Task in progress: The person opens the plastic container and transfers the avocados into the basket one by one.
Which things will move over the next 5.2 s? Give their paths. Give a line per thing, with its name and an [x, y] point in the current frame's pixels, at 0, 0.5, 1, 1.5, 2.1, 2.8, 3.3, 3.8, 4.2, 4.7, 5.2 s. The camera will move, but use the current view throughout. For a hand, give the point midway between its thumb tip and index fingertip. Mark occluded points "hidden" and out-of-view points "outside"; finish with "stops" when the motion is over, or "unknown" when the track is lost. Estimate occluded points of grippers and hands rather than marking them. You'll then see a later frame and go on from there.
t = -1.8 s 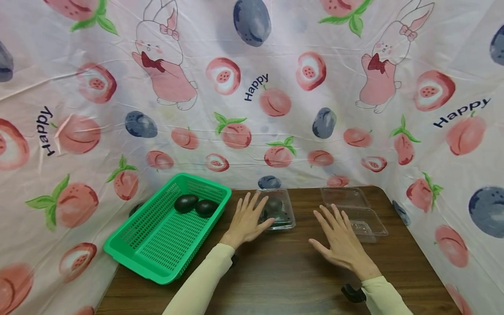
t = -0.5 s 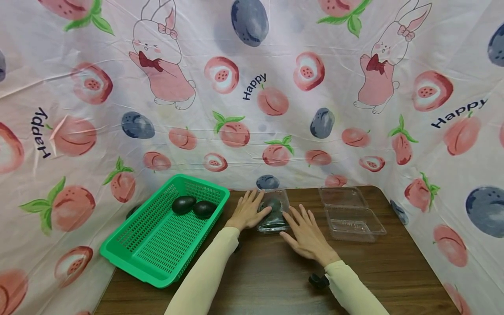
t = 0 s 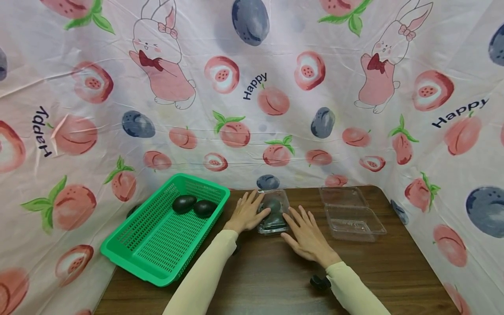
clear plastic clamshell container: [273, 213] [273, 216] [274, 222] [274, 228] [273, 235] [270, 242] stops
dark green avocado: [272, 207] [272, 211] [270, 216] [269, 223] [266, 233] [263, 242] stops
dark green avocado: [273, 220] [274, 224] [276, 229] [281, 235] [283, 238] [281, 241] stops
left hand: [258, 200] [256, 205] [254, 212] [252, 221] [248, 238] [247, 255] [248, 257] [254, 249] stops
right hand: [274, 223] [275, 227] [277, 231] [278, 233] [277, 236] [273, 238] [272, 242] [271, 247] stops

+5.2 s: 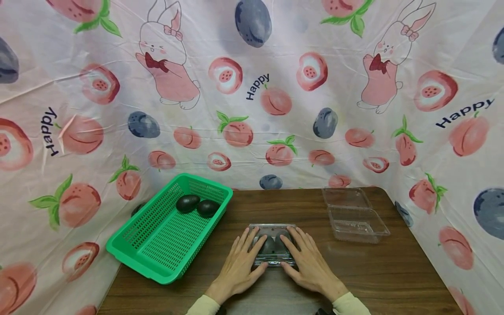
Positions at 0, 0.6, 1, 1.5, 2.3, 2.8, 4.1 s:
left hand: [258, 248] [257, 246] [257, 245] [257, 244] [257, 241] [256, 237] [255, 237]
right hand: [273, 248] [273, 247] [273, 246] [273, 246] [273, 244] [274, 243] [280, 237]

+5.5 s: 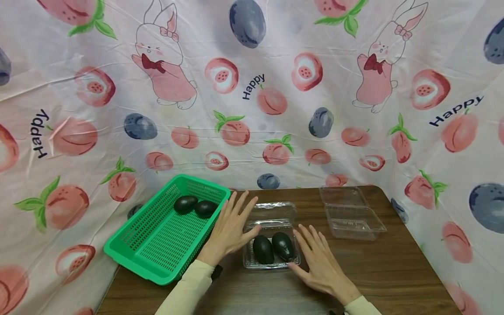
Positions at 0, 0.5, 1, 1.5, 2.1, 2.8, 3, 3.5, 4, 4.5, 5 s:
left hand: [250, 211] [249, 204] [248, 199] [249, 195] [249, 193] [249, 197] [249, 199] [250, 211] [254, 225] [258, 237] [261, 244]

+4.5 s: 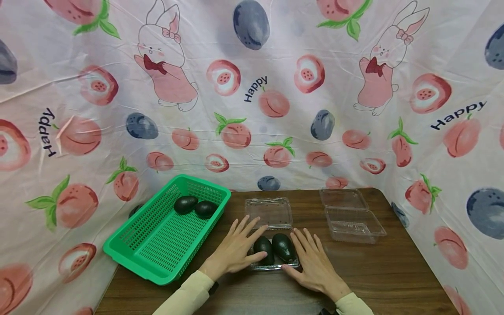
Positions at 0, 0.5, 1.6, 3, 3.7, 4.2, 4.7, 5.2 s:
dark green avocado: [264, 250] [264, 250] [264, 250] [265, 250] [261, 239] [257, 232] [245, 225] [232, 220]
left hand: [258, 238] [261, 245] [263, 246] [263, 246] [259, 235] [255, 228] [243, 223] [230, 217]

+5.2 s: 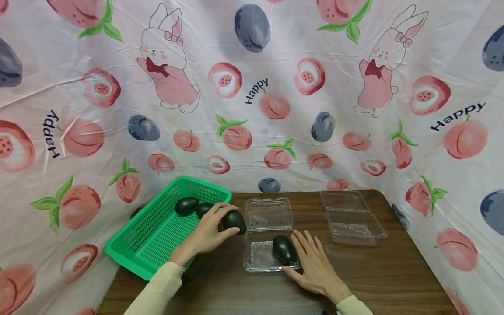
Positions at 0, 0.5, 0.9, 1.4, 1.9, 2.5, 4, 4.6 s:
dark green avocado: [232, 221] [220, 217] [210, 213] [201, 211] [194, 211] [193, 215] [194, 223] [193, 225]
left hand: [231, 218] [218, 213] [209, 210] [198, 206] [193, 207] [191, 210] [193, 220] [192, 222]

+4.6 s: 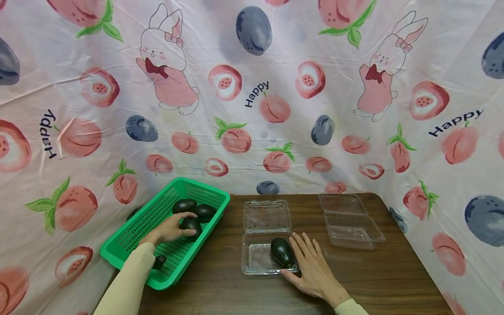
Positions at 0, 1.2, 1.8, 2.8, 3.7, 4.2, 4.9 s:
left hand: [189, 224] [187, 217] [184, 214] [196, 208] [218, 211] [234, 217] [258, 234]

